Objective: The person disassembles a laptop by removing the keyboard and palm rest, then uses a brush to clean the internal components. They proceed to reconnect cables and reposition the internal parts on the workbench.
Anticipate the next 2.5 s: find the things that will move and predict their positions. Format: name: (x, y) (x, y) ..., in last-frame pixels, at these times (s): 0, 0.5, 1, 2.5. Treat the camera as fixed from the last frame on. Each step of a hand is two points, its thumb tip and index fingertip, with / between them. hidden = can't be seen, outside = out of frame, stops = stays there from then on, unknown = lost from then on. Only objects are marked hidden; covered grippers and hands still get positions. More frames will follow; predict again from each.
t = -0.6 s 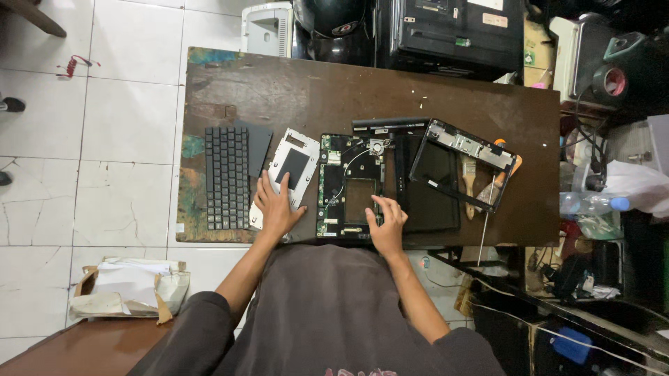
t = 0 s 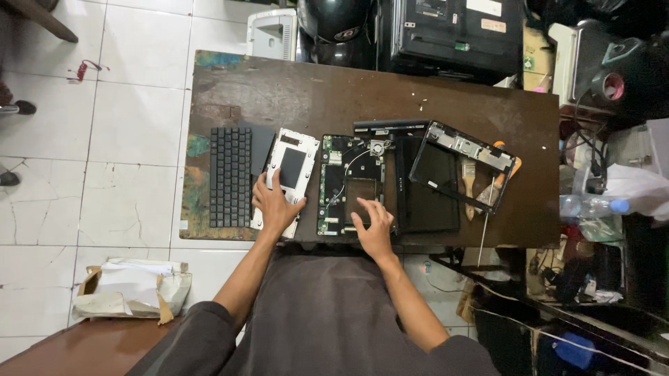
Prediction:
silver laptop palm rest panel: (286, 180) (317, 187) (343, 183) (319, 167)
black laptop keyboard: (230, 176) (230, 176) (230, 176) (248, 166)
left hand: (305, 208)/(279, 176) (334, 211)/(306, 182) (328, 203)/(337, 190) (273, 193)/(227, 163)
right hand: (353, 221)/(357, 207) (355, 225)/(357, 208) (353, 217)/(369, 193) (338, 196)/(341, 182)

